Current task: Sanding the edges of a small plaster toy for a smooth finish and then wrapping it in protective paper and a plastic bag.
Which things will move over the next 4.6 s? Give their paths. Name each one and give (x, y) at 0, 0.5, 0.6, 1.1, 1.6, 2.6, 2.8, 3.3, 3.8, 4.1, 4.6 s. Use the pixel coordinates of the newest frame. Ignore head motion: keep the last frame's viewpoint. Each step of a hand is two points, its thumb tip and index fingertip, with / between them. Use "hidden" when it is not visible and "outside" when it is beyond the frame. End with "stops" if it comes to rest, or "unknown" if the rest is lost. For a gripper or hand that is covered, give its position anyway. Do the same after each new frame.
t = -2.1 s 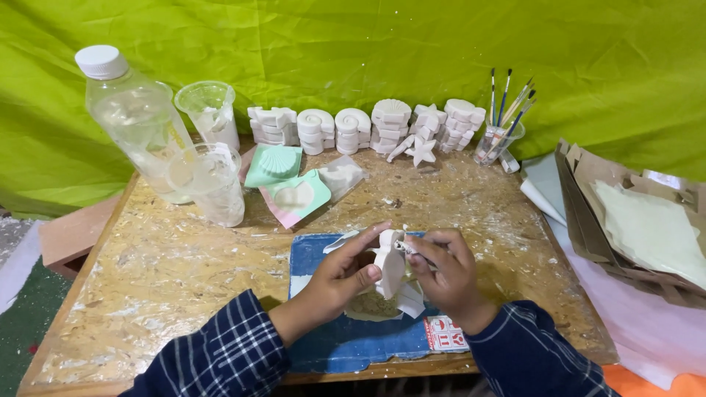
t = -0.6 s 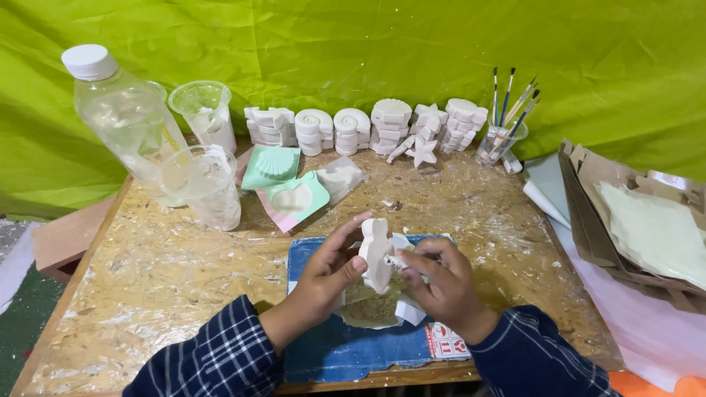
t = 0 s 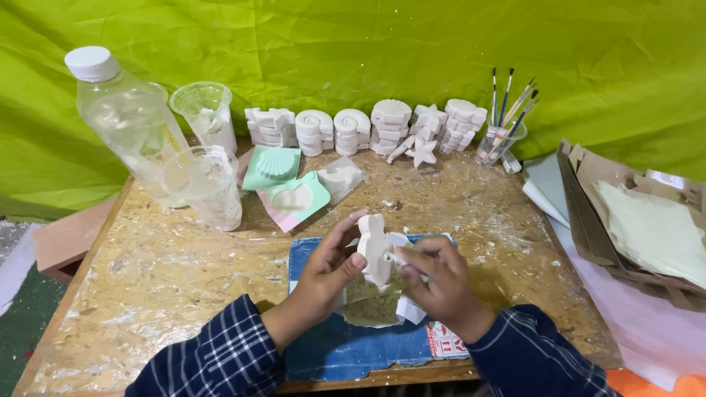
white plaster fish toy: (375, 250) (377, 254) (377, 251) (376, 254) (368, 239) (370, 226) (373, 230) (373, 227) (387, 234) stops
plaster-stained craft knife: (404, 265) (405, 261) (402, 276) (407, 262) (431, 225) (421, 234) (416, 243) (404, 242) (417, 234) stops
left hand: (364, 258)/(365, 213) (365, 258)/(369, 212) (364, 255)/(366, 209) (364, 259)/(366, 214) (346, 238)/(354, 204) (373, 238)/(358, 189) (375, 252)/(357, 196) (379, 253)/(358, 196) (386, 259)/(370, 200) stops
right hand: (401, 271)/(401, 249) (408, 260)/(399, 244) (400, 274)/(389, 261) (407, 262)/(398, 246) (428, 225)/(422, 208) (417, 236)/(412, 218) (412, 242)/(403, 228) (403, 242)/(396, 227) (416, 232)/(409, 217) stops

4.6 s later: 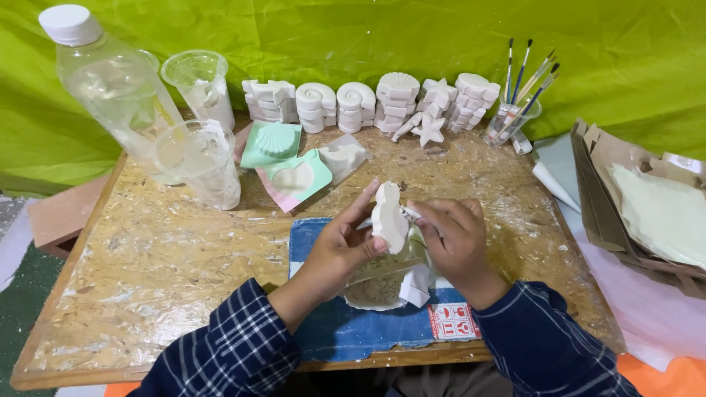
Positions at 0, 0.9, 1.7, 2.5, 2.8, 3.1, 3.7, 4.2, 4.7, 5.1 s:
white plaster fish toy: (389, 218) (392, 224) (383, 214) (387, 218) (390, 222) (387, 218) (380, 215) stops
plaster-stained craft knife: (418, 218) (422, 218) (420, 223) (423, 222) (422, 221) (423, 222) (419, 231) (415, 235) (415, 234) (414, 251)
left hand: (387, 243)/(374, 183) (390, 249)/(376, 187) (379, 235)/(365, 182) (386, 240)/(372, 185) (386, 243)/(373, 186) (387, 243)/(371, 183) (382, 243)/(358, 183) stops
right hand: (419, 216)/(413, 201) (422, 217)/(414, 203) (415, 223)/(413, 207) (418, 219)/(411, 204) (418, 218)/(409, 204) (419, 221)/(410, 206) (416, 231)/(407, 216) (414, 235)/(405, 221) (414, 235)/(406, 220) (412, 249)/(403, 235)

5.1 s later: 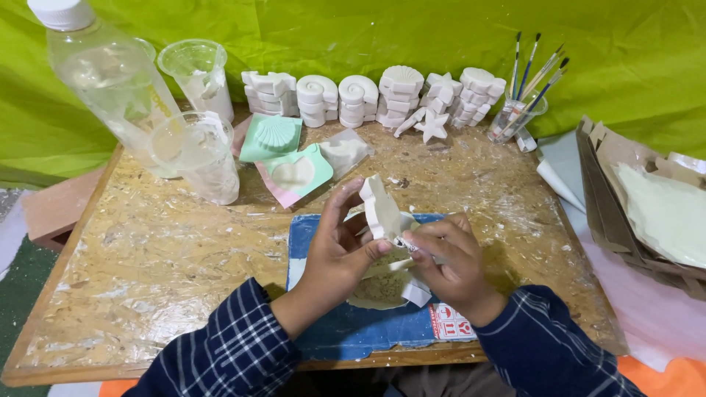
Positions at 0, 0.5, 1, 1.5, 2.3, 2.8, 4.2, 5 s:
white plaster fish toy: (382, 211) (390, 220) (399, 227) (405, 233) (410, 244) (388, 209) (399, 237) (403, 243)
plaster-stained craft knife: (417, 249) (416, 241) (426, 225) (430, 231) (443, 229) (461, 217) stops
left hand: (389, 243)/(361, 181) (398, 252)/(372, 184) (403, 261)/(384, 193) (406, 269)/(393, 203) (408, 275)/(400, 204) (374, 223)/(379, 178) (399, 268)/(391, 191) (404, 272)/(406, 206)
right hand: (415, 247)/(406, 233) (420, 240)/(410, 223) (428, 226)/(418, 209) (430, 231)/(422, 214) (434, 217)/(429, 201) (452, 233)/(440, 170) (454, 271)/(426, 241) (432, 234)/(426, 183)

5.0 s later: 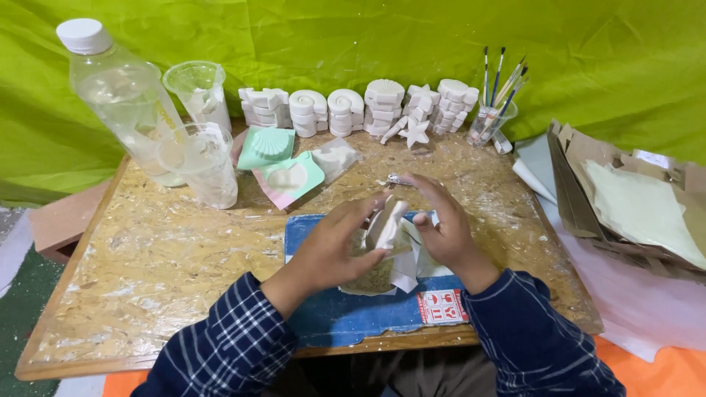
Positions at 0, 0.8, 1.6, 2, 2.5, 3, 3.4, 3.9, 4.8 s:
white plaster fish toy: (385, 226) (387, 230) (389, 233) (390, 234) (387, 230) (382, 221) (390, 241) (384, 229) (384, 235)
left hand: (388, 253)/(386, 192) (386, 246)/(384, 209) (384, 244)/(375, 193) (385, 246)/(375, 191) (384, 244)/(370, 185) (378, 232)/(357, 177) (388, 253)/(378, 190) (382, 247)/(366, 187) (383, 251)/(368, 184)
right hand: (411, 219)/(406, 176) (426, 246)/(408, 225) (458, 235)/(410, 219) (455, 239)/(401, 217) (443, 257)/(387, 215) (452, 230)/(405, 195) (460, 249)/(408, 244) (414, 217)/(427, 215) (421, 243)/(386, 199)

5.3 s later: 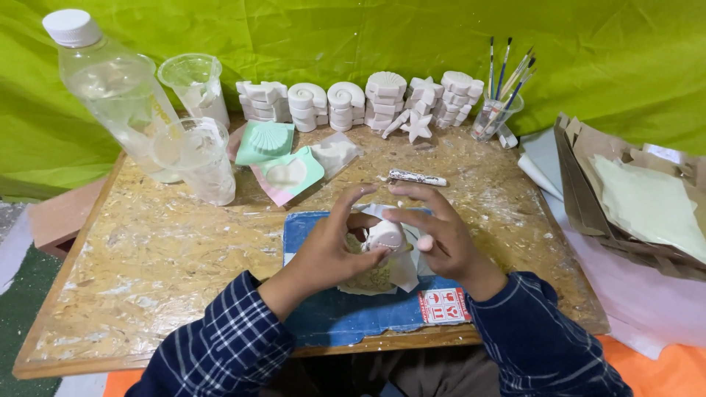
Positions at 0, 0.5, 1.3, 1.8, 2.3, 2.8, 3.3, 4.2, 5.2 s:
white plaster fish toy: (385, 237) (389, 239) (390, 231) (382, 222) (379, 219) (376, 218) (374, 215) (378, 220) (383, 233)
left hand: (389, 252)/(376, 182) (388, 256)/(382, 185) (390, 252)/(379, 183) (387, 237)/(383, 212) (387, 235)/(381, 211) (383, 229)/(375, 208) (381, 228)/(373, 207) (383, 235)/(380, 214) (389, 246)/(383, 225)
right hand: (424, 252)/(383, 212) (422, 245)/(380, 213) (399, 232)/(402, 209) (420, 215)/(402, 189) (423, 234)/(395, 205) (422, 224)/(396, 187) (419, 223)/(400, 181) (411, 228)/(394, 197) (442, 250)/(400, 218)

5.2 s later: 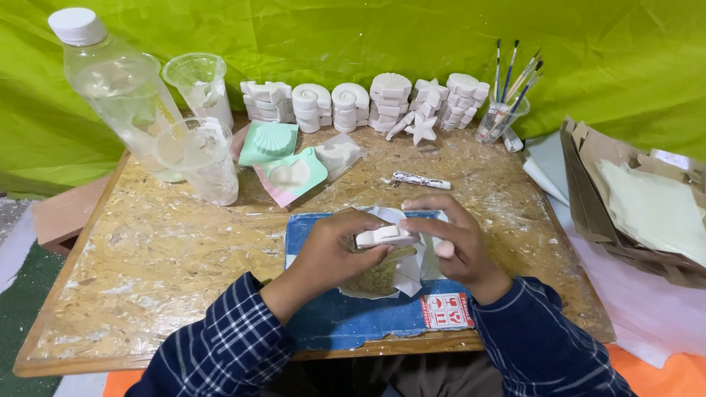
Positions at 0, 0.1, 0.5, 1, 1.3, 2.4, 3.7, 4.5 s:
white plaster fish toy: (386, 237) (387, 238) (389, 242) (386, 235) (384, 233) (378, 233) (384, 234) (392, 252)
left hand: (391, 251)/(386, 229) (391, 252)/(388, 232) (393, 255)/(391, 236) (387, 246)/(381, 223) (387, 248)/(379, 224) (390, 245)/(382, 223) (395, 240)/(390, 232) (389, 253)/(393, 196)
right hand: (445, 256)/(403, 222) (445, 261)/(400, 229) (445, 251)/(402, 228) (428, 215)/(435, 218) (431, 249)/(399, 216) (403, 260)/(380, 222) (417, 241)/(394, 193) (454, 261)/(404, 232)

